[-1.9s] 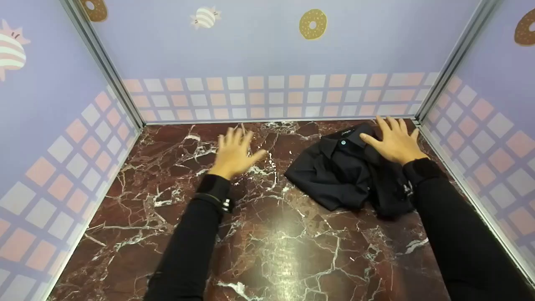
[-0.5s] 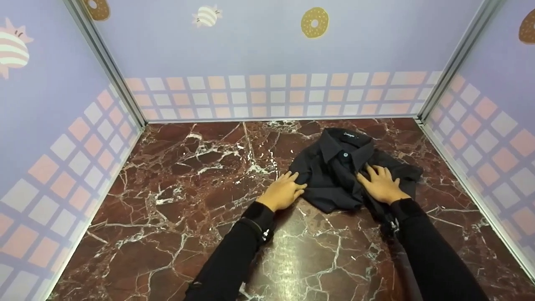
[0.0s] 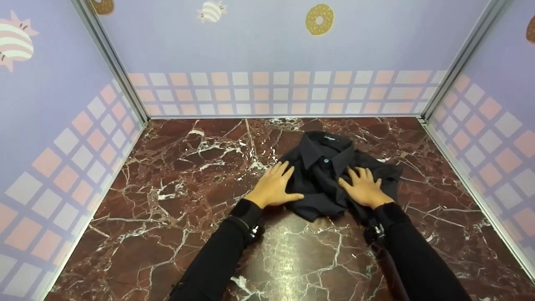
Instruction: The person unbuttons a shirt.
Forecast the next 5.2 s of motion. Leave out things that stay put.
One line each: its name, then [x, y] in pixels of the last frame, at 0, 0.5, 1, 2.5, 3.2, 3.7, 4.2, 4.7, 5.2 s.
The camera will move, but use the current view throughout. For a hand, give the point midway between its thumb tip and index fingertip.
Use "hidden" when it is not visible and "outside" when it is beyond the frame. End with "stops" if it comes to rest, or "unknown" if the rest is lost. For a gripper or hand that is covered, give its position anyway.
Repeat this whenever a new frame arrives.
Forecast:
black button-up shirt: [328, 177] [309, 185] [298, 192] [295, 180] [295, 177] [297, 179] [297, 181] [299, 174] [295, 167]
left hand: [295, 178] [286, 192] unknown

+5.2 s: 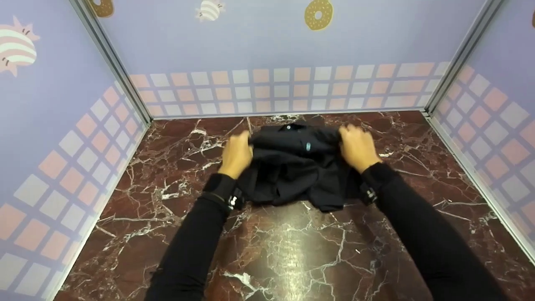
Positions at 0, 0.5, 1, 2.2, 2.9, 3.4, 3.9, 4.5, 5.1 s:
black button-up shirt: [297, 164] [297, 164] [299, 163] [299, 186] [300, 188] [294, 177] [294, 175] [295, 177] [304, 186]
left hand: [247, 140] [281, 175] [272, 170] [255, 215] [258, 197] [253, 184] [258, 181] [246, 177] [257, 185]
right hand: [340, 134] [328, 157] [331, 181] [336, 214] [324, 182] [319, 172] [323, 167] [355, 185] [376, 204]

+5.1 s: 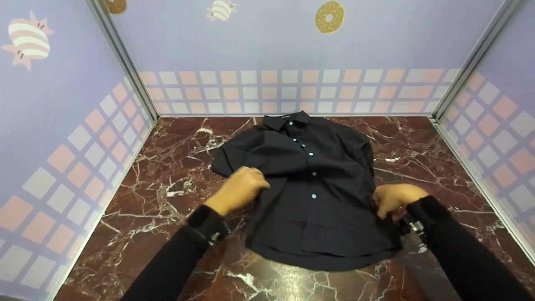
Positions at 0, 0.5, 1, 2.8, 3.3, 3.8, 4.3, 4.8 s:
black button-up shirt: [309, 188] [309, 203] [303, 201] [301, 203] [302, 201] [300, 202] stops
left hand: [262, 185] [245, 215] [216, 163] [249, 146] [232, 155] [205, 149] [232, 171] [200, 167]

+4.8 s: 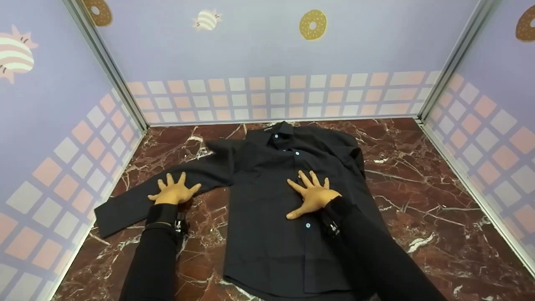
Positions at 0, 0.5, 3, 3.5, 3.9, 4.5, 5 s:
black button-up shirt: [289, 203] [289, 196] hidden [298, 200] [296, 201] [284, 214] [288, 203]

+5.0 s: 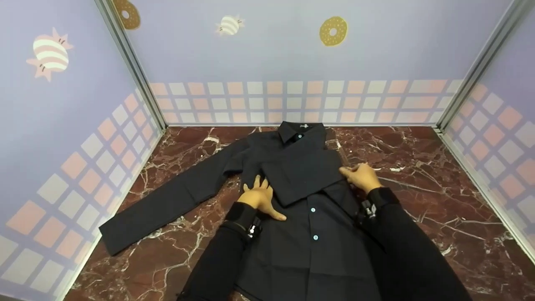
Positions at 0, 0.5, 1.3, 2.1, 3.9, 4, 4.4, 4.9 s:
right hand: [342, 167] [301, 165] [287, 171] unknown

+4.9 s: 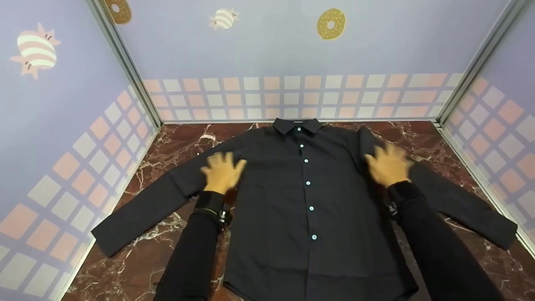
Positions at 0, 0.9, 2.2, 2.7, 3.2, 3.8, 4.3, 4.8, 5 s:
black button-up shirt: [309, 204] [299, 200] stops
left hand: [236, 154] [252, 166] [209, 160] [200, 167] [191, 172] [192, 171] [207, 166] [258, 192] [259, 192]
right hand: [366, 148] [324, 156] [391, 167] [391, 160] [381, 167] [378, 166] [348, 163] [321, 201] [320, 202]

